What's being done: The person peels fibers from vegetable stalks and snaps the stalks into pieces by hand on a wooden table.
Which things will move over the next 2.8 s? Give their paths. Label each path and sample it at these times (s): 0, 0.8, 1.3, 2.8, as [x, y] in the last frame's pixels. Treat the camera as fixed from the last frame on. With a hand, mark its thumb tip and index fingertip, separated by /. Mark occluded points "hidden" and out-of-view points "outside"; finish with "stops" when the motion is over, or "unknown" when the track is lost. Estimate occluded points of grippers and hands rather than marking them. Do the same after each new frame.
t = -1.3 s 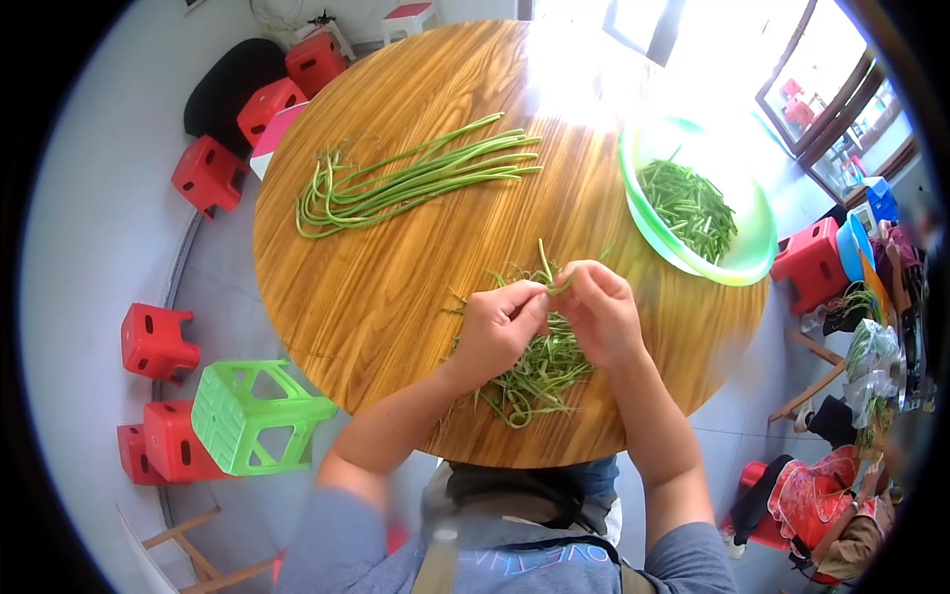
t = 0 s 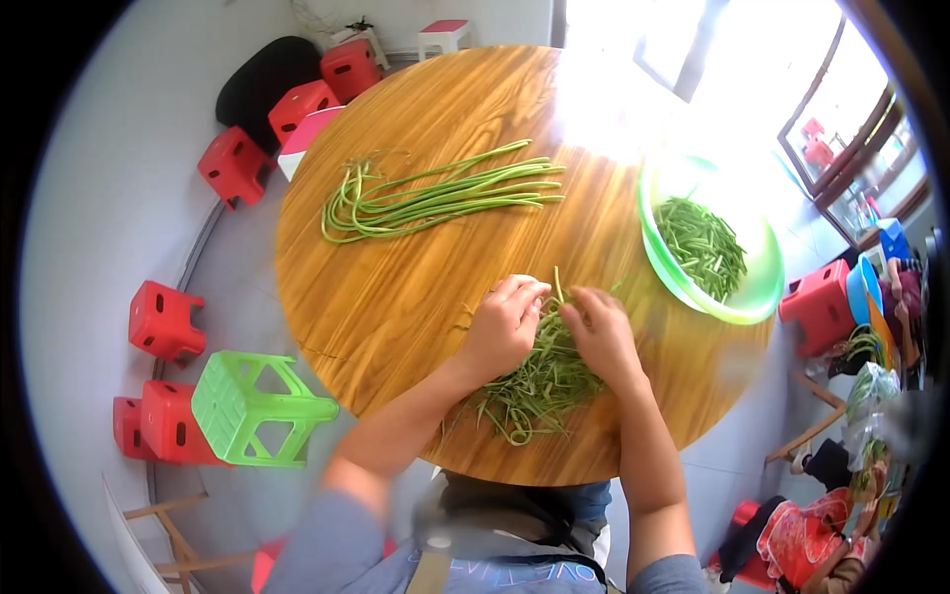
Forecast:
short green stalk piece: [560, 291] [540, 290] [540, 290] hidden
long green vegetable stalk: [441, 218] [439, 217] [442, 210] [497, 316]
left hand: [540, 303]/[545, 289] [473, 205]/[471, 202] [484, 181]/[486, 171] [564, 289]/[571, 305]
right hand: [569, 301]/[576, 282] [618, 275]/[618, 275] [618, 276]/[620, 274] [578, 310]/[587, 303]

